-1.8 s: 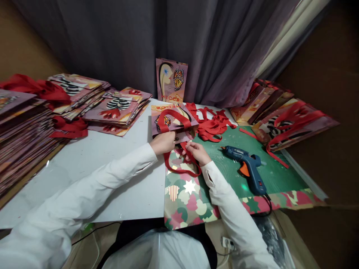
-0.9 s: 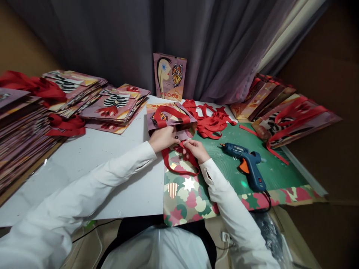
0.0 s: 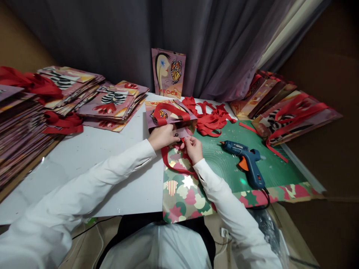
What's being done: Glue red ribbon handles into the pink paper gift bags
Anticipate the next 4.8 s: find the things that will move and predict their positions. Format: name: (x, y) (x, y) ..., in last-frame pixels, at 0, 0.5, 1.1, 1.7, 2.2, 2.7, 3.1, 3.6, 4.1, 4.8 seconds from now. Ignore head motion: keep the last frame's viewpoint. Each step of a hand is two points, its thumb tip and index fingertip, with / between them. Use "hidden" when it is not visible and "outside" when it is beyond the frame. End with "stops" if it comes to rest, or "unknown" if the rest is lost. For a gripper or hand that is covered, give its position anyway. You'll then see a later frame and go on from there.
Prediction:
red ribbon handle: (179, 170) (179, 171) (179, 173) (179, 174) (173, 173) (173, 173) (173, 173) (171, 174) (174, 177) (175, 171)
left hand: (178, 139)/(173, 135) (179, 139)/(173, 136) (165, 143)/(168, 141) (163, 151)/(174, 145) (157, 149)/(166, 140) (148, 160)/(163, 152) (148, 159)/(164, 152) (147, 160)/(163, 152) (148, 162)/(166, 152) (156, 162)/(172, 150)
right hand: (183, 135)/(183, 143) (182, 134)/(185, 141) (186, 132)/(191, 138) (185, 138)/(189, 136) (171, 135)/(171, 125) (174, 135)/(174, 124) (176, 136)/(179, 125) (163, 144)/(160, 146) (164, 144)/(161, 143) (175, 175)/(174, 165)

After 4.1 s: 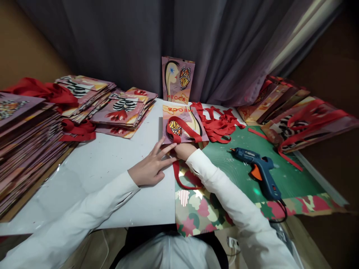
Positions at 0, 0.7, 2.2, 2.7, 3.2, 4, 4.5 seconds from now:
red ribbon handle: (185, 185) (187, 179) (200, 186) stops
blue hot glue gun: (259, 164) (259, 164) (266, 164) (241, 169) (201, 154) (194, 153) (196, 154)
left hand: (160, 170)/(178, 160) (167, 170)/(183, 157) (171, 169)/(183, 159) (170, 169)/(184, 160) (168, 172)/(183, 161) (167, 173)/(183, 160) (166, 174)/(182, 160)
right hand: (174, 150)/(171, 150) (187, 184)/(186, 173) (263, 183)/(268, 177) (233, 184)/(233, 172) (210, 164)/(206, 156) (206, 163)/(204, 160) (208, 162)/(206, 160)

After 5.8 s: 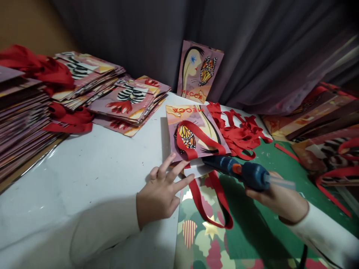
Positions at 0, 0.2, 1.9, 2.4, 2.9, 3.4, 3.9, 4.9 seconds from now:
pink paper gift bag with butterfly print: (195, 133) (194, 134) (188, 134) (188, 133) (188, 134) (191, 135) stops
red ribbon handle: (214, 222) (214, 222) (214, 222) (214, 222) (214, 222) (214, 222) (214, 222) (201, 215)
blue hot glue gun: (238, 170) (240, 170) (248, 169) (244, 161) (241, 162) (250, 175) (279, 200) (268, 199)
right hand: (251, 187)/(249, 185) (251, 185)/(248, 184) (262, 187)/(262, 185) (263, 178)/(259, 170) (259, 179)/(252, 168) (256, 197)/(251, 178) (274, 217)/(282, 218) (210, 195)/(209, 178)

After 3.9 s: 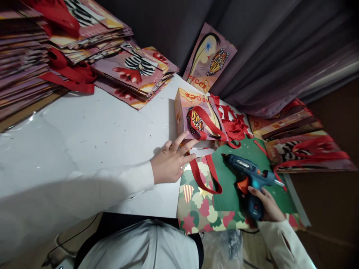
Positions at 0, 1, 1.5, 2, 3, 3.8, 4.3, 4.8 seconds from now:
red ribbon handle: (209, 190) (196, 182) (197, 182) (204, 190) stops
blue hot glue gun: (252, 175) (248, 171) (248, 171) (250, 173) (221, 153) (221, 150) (228, 152) (239, 155)
right hand: (246, 185)/(250, 187) (204, 169)/(204, 157) (207, 167)/(206, 156) (244, 181)/(247, 188) (221, 166)/(220, 164) (222, 164)/(221, 161) (230, 165)/(228, 163) (243, 166)/(242, 168)

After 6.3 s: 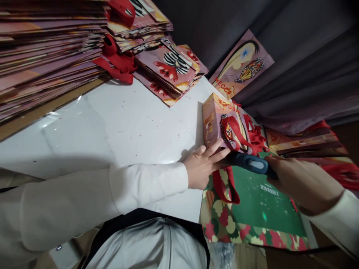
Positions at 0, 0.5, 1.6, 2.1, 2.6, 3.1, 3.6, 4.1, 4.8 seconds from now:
pink paper gift bag with butterfly print: (226, 126) (228, 126) (232, 127) (232, 126) (236, 129) (236, 128) (235, 128) stops
blue hot glue gun: (251, 164) (288, 179) (298, 171) (286, 187) (283, 188) stops
left hand: (211, 175)/(227, 161) (208, 175)/(219, 164) (204, 170)/(220, 162) (205, 166)/(223, 160) (206, 164)/(229, 161) (207, 163)/(222, 160) (206, 162)/(221, 159) (207, 161)/(223, 159) (216, 147)/(214, 128)
right hand: (271, 172)/(268, 170) (284, 195)/(283, 181) (296, 190)/(293, 184) (277, 195)/(277, 196) (276, 183)/(267, 177) (296, 173)/(288, 178) (244, 164)/(242, 158) (322, 181)/(309, 190) (236, 155)/(240, 148)

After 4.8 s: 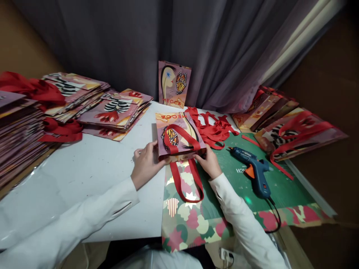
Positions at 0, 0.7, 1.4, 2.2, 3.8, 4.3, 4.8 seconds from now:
left hand: (168, 158)/(159, 143) (178, 174)/(181, 161) (176, 163)/(173, 161) (170, 163)/(172, 160) unknown
right hand: (195, 155)/(198, 147) (191, 169)/(184, 159) (190, 158)/(189, 158) (182, 162)/(179, 162) (198, 162)/(197, 160) (192, 162)/(191, 161) (202, 160)/(202, 161)

